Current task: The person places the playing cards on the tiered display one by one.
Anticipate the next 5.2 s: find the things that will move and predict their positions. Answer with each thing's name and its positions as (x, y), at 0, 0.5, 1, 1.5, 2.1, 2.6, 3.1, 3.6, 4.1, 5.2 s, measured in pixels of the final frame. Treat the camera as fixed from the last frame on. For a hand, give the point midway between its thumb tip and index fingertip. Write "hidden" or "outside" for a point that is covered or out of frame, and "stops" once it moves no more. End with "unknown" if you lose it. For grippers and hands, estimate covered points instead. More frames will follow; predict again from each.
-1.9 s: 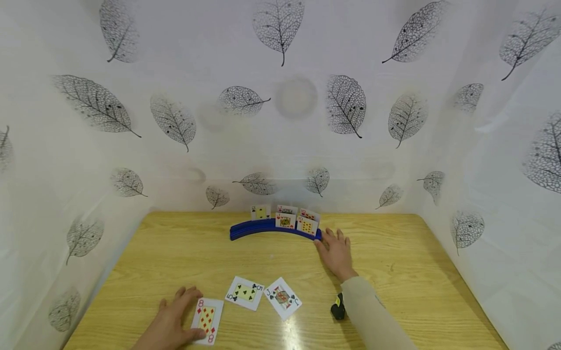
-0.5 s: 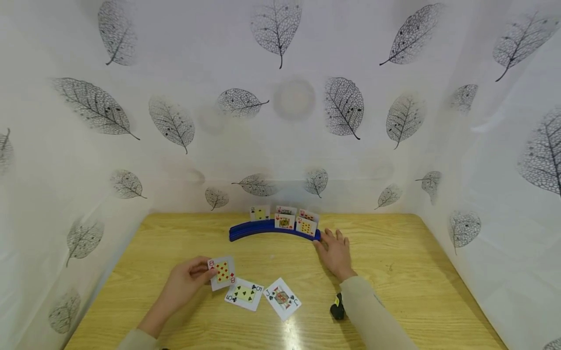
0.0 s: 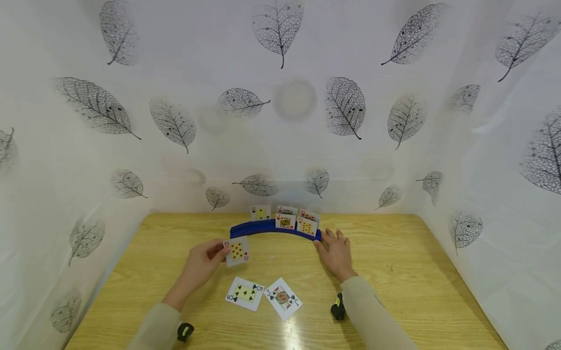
eight of diamonds playing card: (237, 251) (247, 236) (253, 229) (257, 225) (261, 221) stops
left hand: (230, 250) (239, 236) (246, 228) (250, 223) (254, 221) (256, 221) (256, 223) (256, 224) (257, 223) (239, 247)

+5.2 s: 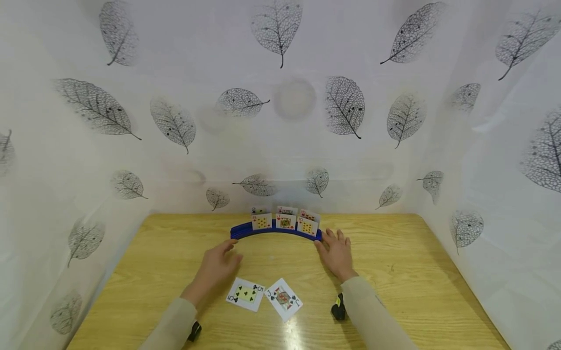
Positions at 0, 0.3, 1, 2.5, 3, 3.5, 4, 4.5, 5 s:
five of spades playing card: (245, 295) (245, 295) (246, 294) (241, 293) (239, 270) (231, 249) (232, 236) (233, 228) (233, 220)
left hand: (239, 248) (242, 265) (238, 285) (229, 295) (230, 272) (223, 251) (225, 240) (226, 233) (226, 226)

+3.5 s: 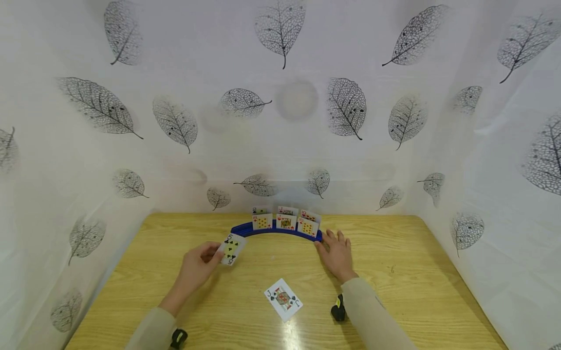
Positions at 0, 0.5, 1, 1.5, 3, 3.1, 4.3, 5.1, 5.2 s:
five of spades playing card: (231, 249) (233, 236) (233, 228) (234, 220) (239, 217) stops
left hand: (223, 251) (225, 240) (226, 232) (227, 226) (233, 223) (233, 223) (235, 225) (231, 239) (234, 243)

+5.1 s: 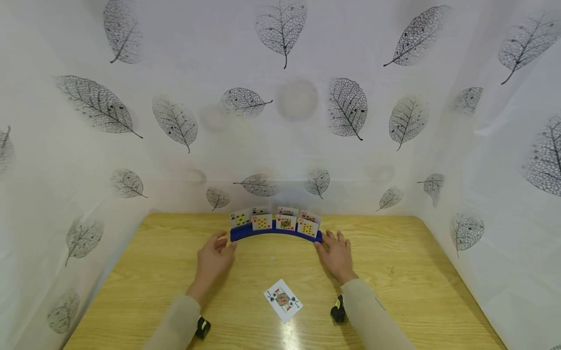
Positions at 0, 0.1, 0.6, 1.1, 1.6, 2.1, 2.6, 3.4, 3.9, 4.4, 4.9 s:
jack of spades playing card: (283, 300) (283, 300) (283, 300) (283, 300) (284, 301) (282, 299) (282, 297) (281, 295) (279, 293) (277, 298) (272, 282)
left hand: (230, 238) (234, 242) (257, 263) (275, 287) (279, 296) (274, 295) (271, 294) (274, 294) (272, 295) (268, 295) (267, 283)

